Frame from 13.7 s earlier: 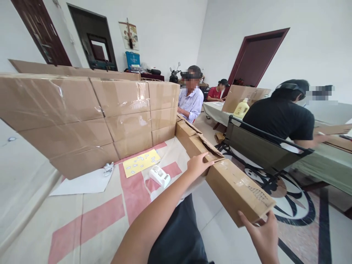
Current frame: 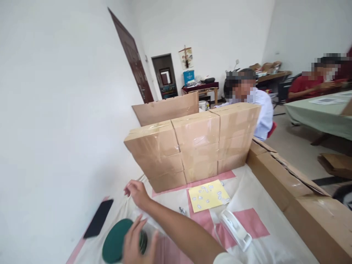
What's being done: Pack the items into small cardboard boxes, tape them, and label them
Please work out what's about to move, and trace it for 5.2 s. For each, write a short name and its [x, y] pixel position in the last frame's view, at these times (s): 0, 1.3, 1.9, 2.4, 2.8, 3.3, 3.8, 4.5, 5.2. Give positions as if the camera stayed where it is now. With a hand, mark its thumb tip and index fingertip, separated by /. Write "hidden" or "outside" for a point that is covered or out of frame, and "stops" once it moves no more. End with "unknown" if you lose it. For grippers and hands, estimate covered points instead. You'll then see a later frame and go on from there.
white paper sheet: hidden [170, 211] [162, 208] [171, 222] [174, 207] [176, 206] [182, 209] [179, 205] [179, 205]
open cardboard box with notched flaps: hidden hidden hidden hidden hidden hidden hidden [136, 164] [111, 173]
left hand: [156, 229]/[147, 221] [160, 218]/[158, 213] [169, 235]/[181, 233] [179, 218]/[182, 206] [180, 200]/[177, 192] [186, 198]/[183, 192] [185, 194]/[180, 187] [88, 248]/[92, 248] [129, 262]/[122, 256]
right hand: [126, 184]/[125, 191] [190, 230]/[181, 205] [198, 221]/[195, 203] [202, 220]/[200, 209] [202, 249]/[193, 243] [196, 260]/[186, 256] [196, 257]/[188, 254] [144, 208]/[138, 204] [121, 182]/[123, 173]

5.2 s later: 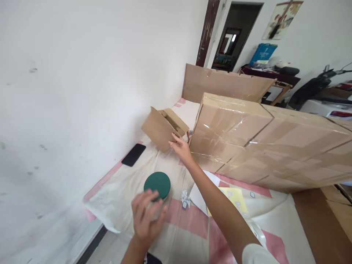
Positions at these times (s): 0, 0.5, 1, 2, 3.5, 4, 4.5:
yellow label sheet: [231, 200] [232, 200] [234, 199] [238, 195] stops
white tape dispenser: [259, 236] [259, 236] [259, 236] [259, 236] hidden hidden [276, 220]
open cardboard box with notched flaps: [165, 129] [206, 213] outside outside outside outside outside
right hand: [170, 142]/[171, 134] [279, 240]/[265, 244] outside outside outside outside outside

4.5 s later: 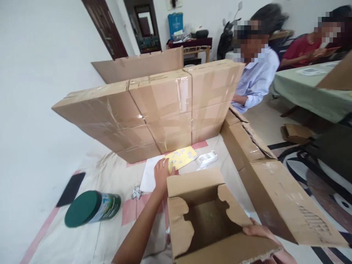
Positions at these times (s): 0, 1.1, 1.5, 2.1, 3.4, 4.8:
white paper sheet: [152, 173] [149, 170] [147, 172] [141, 174] stops
crumpled paper scraps: [136, 192] [136, 192] [136, 192] [136, 191] [136, 169] [136, 169]
green-lidded canister: [93, 208] [93, 208] [93, 208] [93, 208] [95, 204] [162, 195]
open cardboard box with notched flaps: [209, 219] [178, 215] [175, 218] [181, 204] [164, 207] [172, 217]
left hand: [169, 169]/[165, 162] [160, 165]/[156, 158] [160, 168]/[155, 161] [135, 196]/[136, 186] [105, 210]/[71, 205] [155, 236]/[153, 213]
right hand: [262, 249]/[254, 251] [214, 236]/[217, 244] [207, 231]/[210, 238] [210, 222]/[213, 235] [193, 242]/[187, 245] [168, 223]/[160, 187]

